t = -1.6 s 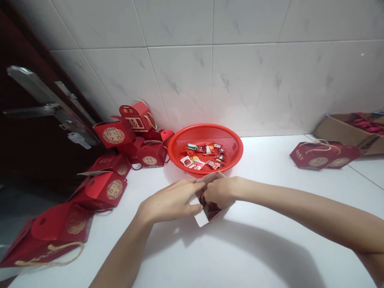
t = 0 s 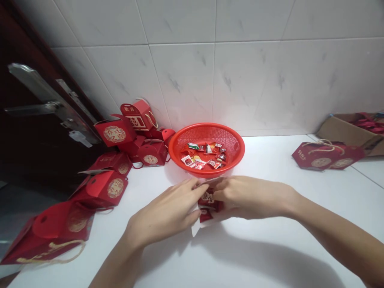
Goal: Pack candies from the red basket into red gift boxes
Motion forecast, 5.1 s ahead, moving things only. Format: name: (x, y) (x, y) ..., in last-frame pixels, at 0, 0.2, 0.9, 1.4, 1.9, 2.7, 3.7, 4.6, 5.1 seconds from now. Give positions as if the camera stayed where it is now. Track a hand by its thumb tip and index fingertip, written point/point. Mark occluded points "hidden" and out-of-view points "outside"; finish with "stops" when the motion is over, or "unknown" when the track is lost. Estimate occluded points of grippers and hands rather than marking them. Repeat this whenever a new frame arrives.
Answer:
small red gift box with arched handles: (208, 206) (212, 208) (218, 200) (222, 202) (220, 200) (223, 201) (222, 204) (220, 197) (220, 197)
handful of red and white wrapped candies: hidden hidden hidden hidden hidden hidden hidden (199, 156) (209, 145)
left hand: (197, 208)/(211, 194) (197, 209)/(214, 193) (215, 193)/(214, 180) (219, 195)/(221, 182) (215, 196)/(221, 182) (208, 207)/(228, 176) unknown

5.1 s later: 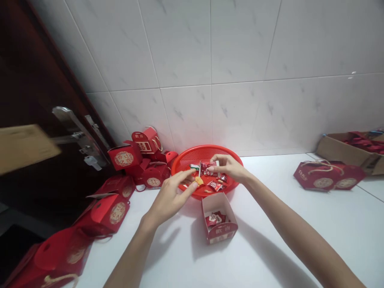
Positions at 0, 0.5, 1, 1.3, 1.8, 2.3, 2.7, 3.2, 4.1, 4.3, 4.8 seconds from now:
handful of red and white wrapped candies: (208, 169) (221, 183) (223, 197) (222, 210) (224, 215) (231, 221) (232, 221) (234, 214) (235, 212) (234, 214) (223, 189)
left hand: (198, 183)/(199, 172) (217, 187)/(220, 179) (222, 196)/(220, 184) (218, 213)/(218, 198) (224, 223)/(228, 224) (211, 208)/(216, 201) (215, 186)/(222, 188) unknown
right hand: (206, 170)/(211, 167) (227, 177)/(218, 178) (225, 203)/(222, 198) (223, 221)/(219, 204) (225, 226)/(223, 217) (235, 232)/(237, 227) (236, 229)/(236, 226) (236, 220)/(235, 219) (239, 217)/(240, 215) (240, 220)/(241, 219) (228, 192)/(235, 201)

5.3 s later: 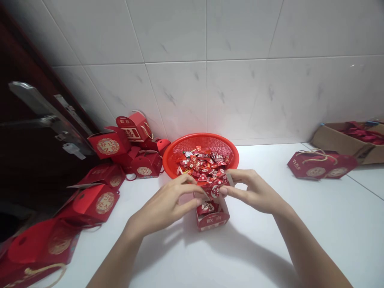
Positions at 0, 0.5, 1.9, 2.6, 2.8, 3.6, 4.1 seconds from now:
small red gift box with arched handles: (212, 212) (217, 221) (212, 211) (213, 218) (213, 220) (215, 219) (210, 223)
handful of red and white wrapped candies: (217, 186) (223, 217) (214, 211) hidden hidden hidden hidden
left hand: (201, 199)/(205, 200) (190, 243)/(210, 216) (211, 208)/(210, 196) (213, 206)/(205, 212) (210, 207)/(205, 220) (210, 224)/(211, 228) (210, 224)/(211, 230)
right hand: (218, 188)/(229, 196) (229, 215)/(231, 222) (239, 233)/(220, 229) (237, 254)/(208, 224) (233, 251)/(215, 229) (222, 209)/(225, 205) (202, 238)/(206, 201)

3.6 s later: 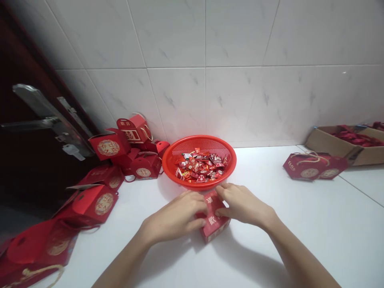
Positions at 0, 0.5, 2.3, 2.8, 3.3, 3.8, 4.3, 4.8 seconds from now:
small red gift box with arched handles: (213, 216) (208, 220) (352, 184) stops
red plastic candy basket: (199, 162) (199, 162) (199, 162) (215, 166) (228, 164) (224, 162) (200, 174) (201, 174)
small red wrapped candy: hidden hidden hidden (171, 160) (181, 150) (191, 141) hidden hidden
right hand: (220, 208)/(222, 204) (200, 236)/(204, 201) (230, 177)/(226, 166) (240, 177)/(242, 186) (249, 178)/(250, 187) (241, 182)/(240, 188) (225, 205)/(223, 203) (224, 206)/(222, 204)

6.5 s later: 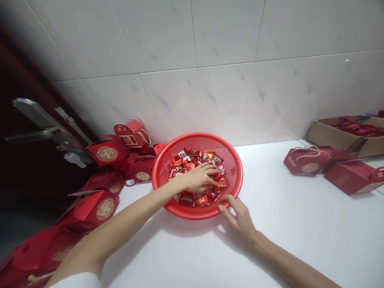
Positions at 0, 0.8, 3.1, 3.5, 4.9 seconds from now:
red plastic candy basket: (197, 176) (198, 175) (199, 165) (199, 167) (197, 164)
red gift box with rope handle: (36, 254) (36, 254) hidden hidden (200, 232)
left hand: (205, 184)/(215, 184) (186, 174)/(186, 167) unknown
right hand: (221, 205)/(220, 204) (220, 205)/(220, 205) (216, 180)/(218, 183) (217, 182)/(217, 179) (207, 242)/(209, 235)

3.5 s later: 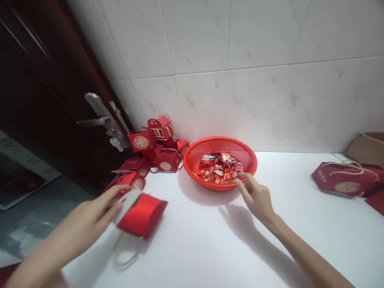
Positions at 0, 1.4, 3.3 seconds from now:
red gift box with rope handle: hidden (216, 223) (243, 191)
right hand: (236, 181)/(235, 178) (220, 234)/(223, 229) unknown

